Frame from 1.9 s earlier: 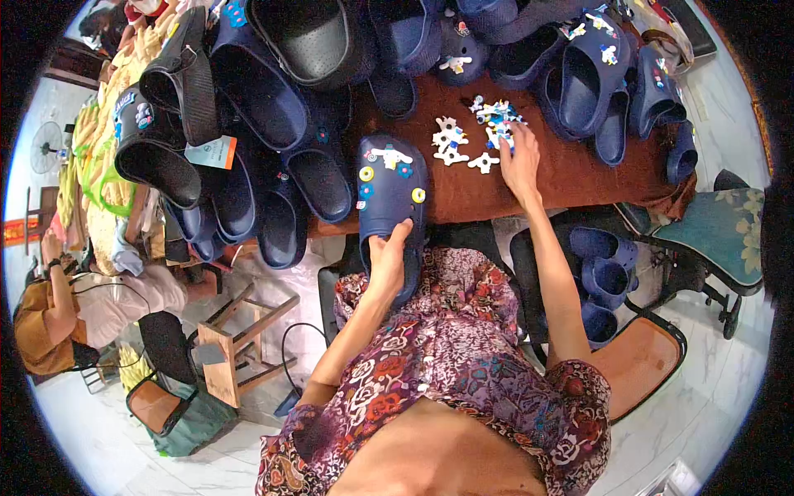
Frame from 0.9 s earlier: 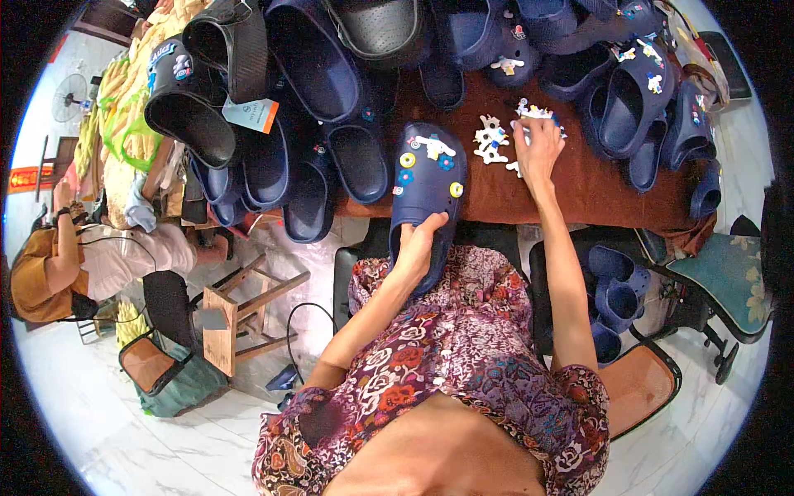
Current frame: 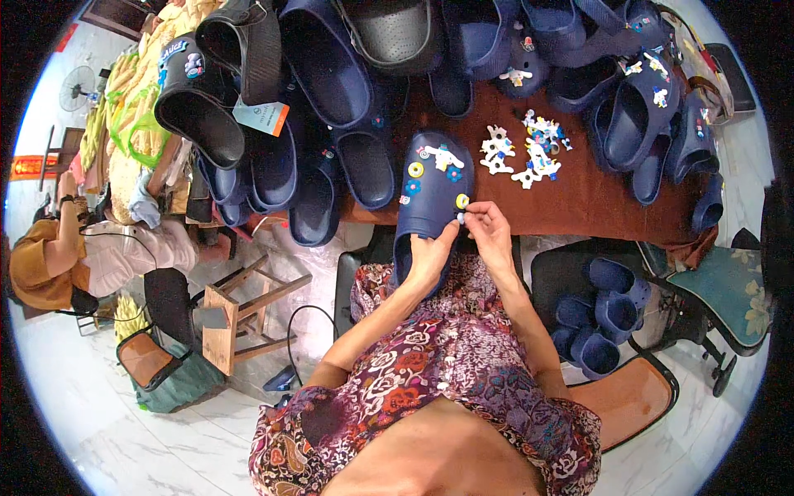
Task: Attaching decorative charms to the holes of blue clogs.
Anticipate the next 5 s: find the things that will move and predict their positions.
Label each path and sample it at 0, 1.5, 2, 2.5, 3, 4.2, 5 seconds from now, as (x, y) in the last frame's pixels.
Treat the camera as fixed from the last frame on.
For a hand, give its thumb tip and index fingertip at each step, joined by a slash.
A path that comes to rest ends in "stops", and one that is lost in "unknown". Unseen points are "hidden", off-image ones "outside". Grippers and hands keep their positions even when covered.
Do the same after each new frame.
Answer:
small white and blue charm: (460, 218) (463, 207) (458, 216) (452, 225) (440, 215) (456, 207) (458, 209)
left hand: (457, 222)/(445, 206) (457, 212)/(446, 205) (464, 217)/(449, 202) (456, 222)/(441, 212) (437, 214)/(427, 200) (448, 225)/(441, 203) (450, 219)/(446, 210)
right hand: (466, 215)/(465, 211) (464, 216)/(467, 217) (464, 221)/(462, 216) (473, 238)/(475, 232) (473, 227)/(475, 222) (567, 154)/(573, 152) (462, 226)/(466, 220)

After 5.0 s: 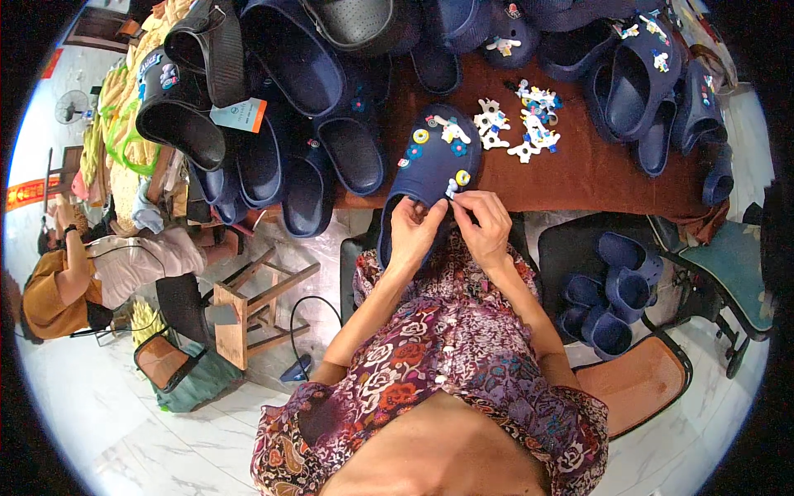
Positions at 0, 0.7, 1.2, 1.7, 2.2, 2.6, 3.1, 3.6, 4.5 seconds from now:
navy clog with flower charms: (432, 176) (429, 179) (432, 177) (441, 165) (471, 84) outside outside outside outside
left hand: (443, 199)/(440, 190) (445, 199)/(437, 188) (436, 200)/(426, 191) (449, 195)/(434, 178) (495, 180)/(473, 137) (468, 199)/(474, 182) (478, 213)/(485, 200) (472, 214)/(485, 201) (469, 207)/(484, 198)
right hand: (458, 205)/(460, 199) (457, 218)/(451, 205) (457, 216)/(456, 204) (439, 265)/(455, 228) (478, 218)/(494, 192) (565, 72)/(550, 59) outside (540, 175)/(535, 167) (604, 276)/(630, 274)

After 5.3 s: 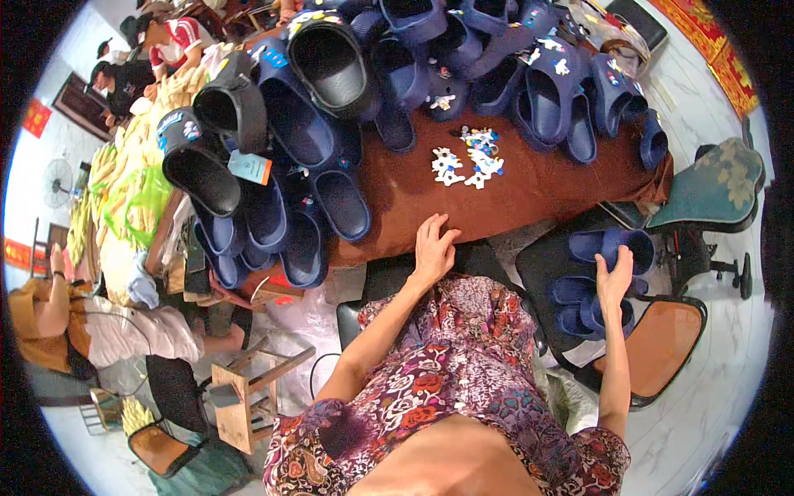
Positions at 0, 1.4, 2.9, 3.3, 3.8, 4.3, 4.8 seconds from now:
navy clog with open holes: (610, 247) (408, 224) (408, 216) (407, 217) (406, 218) (411, 246) (415, 252)
large white long-eared character charm: hidden hidden (474, 177) (474, 182) (486, 179) (425, 204) (421, 211)
left hand: (448, 245)/(456, 231) (409, 259)/(394, 248) (405, 216)/(410, 208) unknown
right hand: (600, 256)/(617, 248) (443, 236)/(447, 213) (461, 200)/(462, 191) (476, 188)/(477, 175) (491, 184)/(489, 174) (435, 205)/(433, 195) (429, 213)/(433, 203)

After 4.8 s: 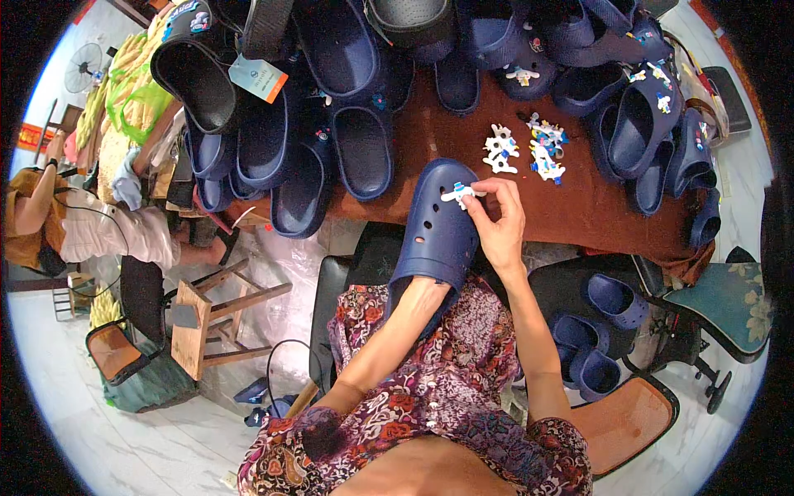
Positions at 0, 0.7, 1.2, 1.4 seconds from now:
left hand: (426, 217)/(437, 206) (370, 287)/(387, 270) (398, 254)/(413, 241) (418, 225)/(432, 213)

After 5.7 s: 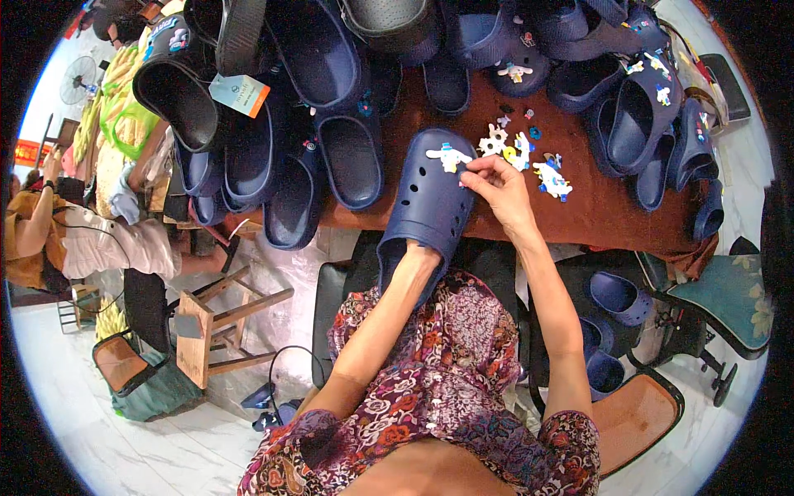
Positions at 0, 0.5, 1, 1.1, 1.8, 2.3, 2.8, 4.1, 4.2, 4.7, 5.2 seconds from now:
navy clog with open holes: hidden hidden (429, 209) (426, 209) (426, 209) (425, 210) (430, 210) (428, 214) (424, 221) (415, 244) (417, 245)
large white long-eared character charm: hidden hidden (449, 154) (443, 155) (442, 153) (440, 153) (445, 153) (466, 173) (470, 178) (479, 194) (488, 211)
small pink and blue charm: (463, 182) (463, 185) (462, 181) (457, 179) (455, 174) (454, 175) (458, 175) (474, 198) (475, 203) (479, 221) (483, 240)
small white figure charm: hidden hidden hidden hidden hidden hidden (568, 190) (509, 182) (487, 183) (461, 198) (470, 212)
right hand: (463, 178)/(465, 170) (462, 178)/(474, 166) (459, 174)/(473, 168) (456, 175)/(468, 170) (521, 181)/(527, 166) (546, 196)/(556, 181) (565, 192)/(573, 177) (513, 186)/(516, 178) (494, 194)/(498, 187) (466, 214)/(468, 206) (472, 220)/(478, 179)

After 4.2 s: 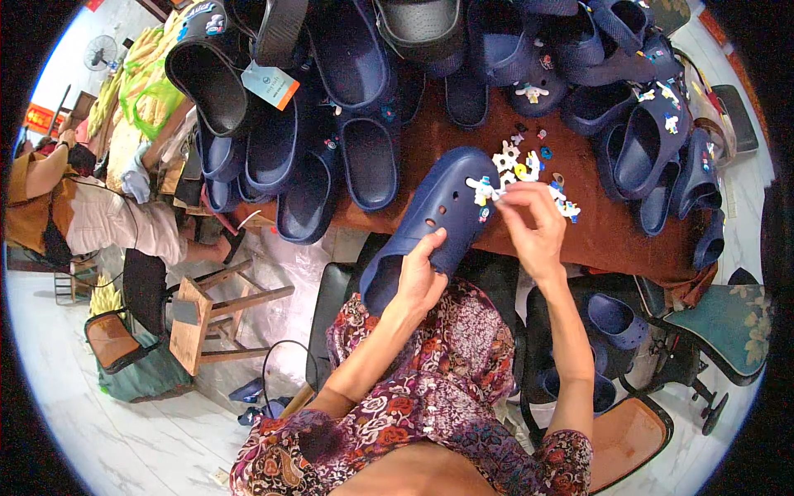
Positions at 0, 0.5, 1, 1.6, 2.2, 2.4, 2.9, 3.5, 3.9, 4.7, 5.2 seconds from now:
navy clog with open holes: (434, 227) (424, 248) (426, 248) (417, 257) (422, 247) (419, 251) (411, 261) (430, 247) (426, 247) (425, 240) (416, 234)
large white long-eared character charm: (481, 190) (489, 205) (496, 222) (490, 246) (496, 230) (494, 228) (487, 223) (479, 219) (478, 220) (486, 212) (482, 204)
small pink and blue charm: (484, 213) (486, 231) (489, 249) (480, 260) (485, 255) (484, 259) (481, 251) (477, 243) (474, 244) (483, 237) hidden
small white figure charm: (498, 195) (471, 207) (479, 221) (482, 235) (479, 231) (482, 237) (477, 240) (451, 218) (449, 217) (462, 217) (464, 212)
small brownish charm: hidden hidden hidden (556, 179) (556, 179) (556, 179) (556, 179) (557, 178) (558, 177) (485, 215) (453, 226)
left hand: (439, 231)/(445, 213) (453, 248)/(456, 228) (456, 254)/(458, 231) (459, 277)/(461, 252) (451, 266)/(456, 243) (456, 271)/(460, 249) (462, 296)/(460, 268) (427, 251)/(434, 238) (420, 240)/(430, 234) (436, 242)/(439, 228) (443, 252)/(440, 233)
right hand: (504, 206)/(508, 199) (475, 223)/(478, 215) (480, 229)/(489, 190) (480, 243)/(481, 195) (481, 238)/(489, 220) (487, 241)/(494, 232) (480, 243)/(489, 229) (546, 185)/(545, 180) (561, 180)/(566, 175) (491, 224)/(493, 213) (458, 241)/(461, 232)

